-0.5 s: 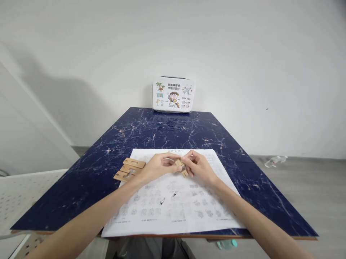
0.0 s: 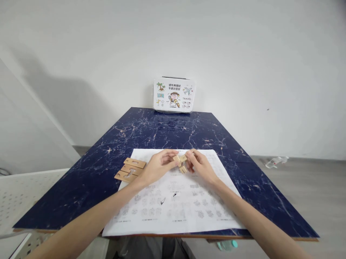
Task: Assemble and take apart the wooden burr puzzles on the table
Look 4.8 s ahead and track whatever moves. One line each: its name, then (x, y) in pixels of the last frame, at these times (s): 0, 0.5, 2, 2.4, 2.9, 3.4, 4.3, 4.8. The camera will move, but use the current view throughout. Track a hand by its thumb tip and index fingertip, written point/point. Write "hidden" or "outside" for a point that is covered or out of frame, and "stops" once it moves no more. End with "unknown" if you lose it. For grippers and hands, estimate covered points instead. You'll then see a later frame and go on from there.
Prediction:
small pale wooden burr puzzle: (180, 163) (170, 154) (175, 160) (175, 164) (176, 159) (178, 164) (202, 149) (202, 149)
left hand: (180, 162)/(179, 154) (168, 147)/(166, 144) (179, 165)/(180, 153) (181, 176)/(180, 161) (181, 171)/(179, 152) (181, 178)/(183, 157) (177, 166)/(178, 158) (161, 150)/(163, 150)
right hand: (187, 152)/(187, 160) (179, 165)/(178, 162) (182, 164)/(179, 160) (180, 167)/(179, 164) (184, 159)/(181, 157) (183, 161)/(188, 174) (194, 149)/(196, 154) (182, 157)/(187, 165)

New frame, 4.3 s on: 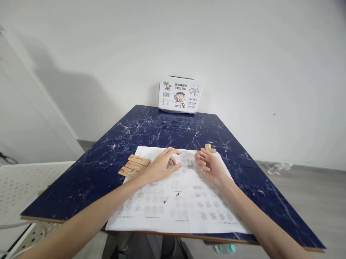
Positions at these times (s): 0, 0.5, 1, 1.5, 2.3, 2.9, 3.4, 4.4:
flat slotted wooden puzzle piece: (139, 160) (139, 160) (145, 162) (176, 162) (174, 161) (171, 158) (170, 158) (172, 149)
flat slotted wooden puzzle piece: (135, 166) (139, 168) (142, 170) (178, 170) (174, 169) (171, 169) (172, 169) (179, 158)
flat slotted wooden puzzle piece: (128, 173) (128, 173) (140, 178) (177, 178) (169, 174) stops
left hand: (182, 165)/(183, 157) (166, 149)/(167, 149) (147, 174)/(151, 153) (184, 174)/(181, 154) (170, 161)/(166, 159) (169, 155)/(167, 157) (168, 153)/(166, 157) (166, 147)/(166, 153)
right hand: (199, 149)/(201, 154) (187, 156)/(192, 165) (187, 158)/(191, 166) (188, 156)/(191, 164) (188, 156)/(191, 164) (179, 171)/(180, 171) (176, 186)/(173, 175) (184, 161)/(185, 161)

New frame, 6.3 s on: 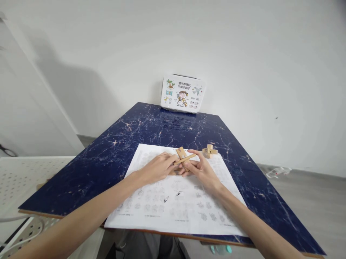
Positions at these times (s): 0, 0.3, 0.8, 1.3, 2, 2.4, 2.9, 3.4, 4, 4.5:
flat slotted wooden puzzle piece: (185, 160) (186, 160) (188, 161) (188, 162) (190, 156) (193, 153) (192, 157) (193, 163) stops
flat slotted wooden puzzle piece: (183, 155) (182, 155) (183, 155) (183, 156) (189, 149) (192, 147) (188, 150) (189, 155) stops
flat slotted wooden puzzle piece: (174, 172) (174, 172) (174, 172) (174, 172) (174, 172) (176, 172) (175, 157) (182, 160) stops
left hand: (177, 164)/(176, 167) (177, 167)/(177, 168) (177, 168)/(176, 170) (175, 168)/(175, 173) (175, 162)/(177, 157) (179, 175)/(168, 174) (177, 155)/(180, 161) (184, 159)/(184, 155) (186, 158)/(181, 157) (188, 161)/(182, 158)
right hand: (185, 162)/(188, 153) (185, 163)/(187, 153) (185, 165)/(187, 153) (185, 167)/(186, 156) (189, 159)/(191, 152) (191, 155)/(195, 150) (186, 161)/(190, 149) (187, 163)/(187, 163) (186, 165)/(189, 165) (186, 166)/(190, 167)

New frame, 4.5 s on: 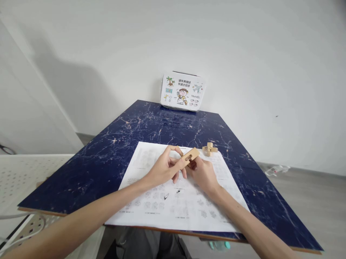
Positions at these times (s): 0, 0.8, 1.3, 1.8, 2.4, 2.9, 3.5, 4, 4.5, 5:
flat slotted wooden puzzle piece: (191, 163) (183, 154) (181, 153) (183, 149) (187, 147) (197, 144) (188, 144) (193, 144) stops
flat slotted wooden puzzle piece: (190, 155) (187, 153) (185, 151) (186, 147) (187, 146) (197, 144) (190, 143) (193, 144) stops
flat slotted wooden puzzle piece: (183, 160) (182, 159) (180, 158) (181, 153) (186, 149) (195, 145) (186, 146) (193, 144) stops
left hand: (188, 159)/(181, 156) (185, 156)/(177, 157) (181, 154)/(176, 157) (181, 150)/(174, 151) (176, 146)/(172, 150) (176, 149)/(171, 152) (177, 153)/(173, 155) stops
right hand: (186, 164)/(190, 165) (187, 161)/(189, 169) (188, 161)/(187, 166) (188, 160)/(187, 164) (191, 152)/(188, 163) (198, 146)/(194, 152) (188, 158)/(184, 151) (192, 156)/(191, 151) (184, 167)/(180, 168) (184, 169)/(179, 170)

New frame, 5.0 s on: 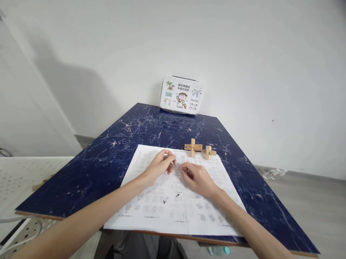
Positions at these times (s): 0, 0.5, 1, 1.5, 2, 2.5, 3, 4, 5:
small pale wooden burr puzzle: (209, 152) (209, 152) (209, 152) (209, 152) (209, 152) (210, 151) (207, 151) (188, 158) (188, 153)
left hand: (177, 156)/(173, 158) (177, 157)/(173, 158) (177, 157)/(173, 158) (176, 156)/(173, 158) (176, 156)/(173, 158) (175, 155)/(172, 158) (175, 156)/(171, 157) (182, 158)/(183, 156) (184, 156)/(184, 160)
right hand: (183, 172)/(179, 173) (184, 172)/(179, 173) (184, 172)/(179, 173) (184, 173)/(179, 173) (185, 169)/(182, 169) (205, 152)/(206, 143) (204, 154)/(205, 147) (186, 167)/(187, 151) (188, 162)/(188, 168)

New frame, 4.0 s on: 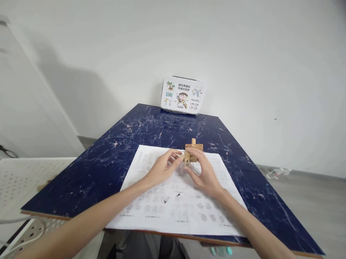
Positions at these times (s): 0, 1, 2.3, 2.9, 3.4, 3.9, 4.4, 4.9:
small pale wooden burr puzzle: (188, 158) (188, 153) (183, 162) (183, 163) (185, 160) (186, 158) (188, 159) (182, 163)
left hand: (183, 158)/(183, 155) (184, 156)/(184, 160) (183, 156)/(186, 163) (182, 157)/(185, 160) (184, 158)/(186, 156) (181, 153)/(183, 152) (172, 148)/(165, 143) (170, 157)/(172, 145)
right hand: (187, 167)/(187, 151) (188, 162)/(188, 168) (186, 163)/(186, 163) (187, 166)/(188, 165) (189, 161)/(190, 168) (193, 156)/(194, 164) (197, 151)/(198, 163) (186, 160)/(184, 157)

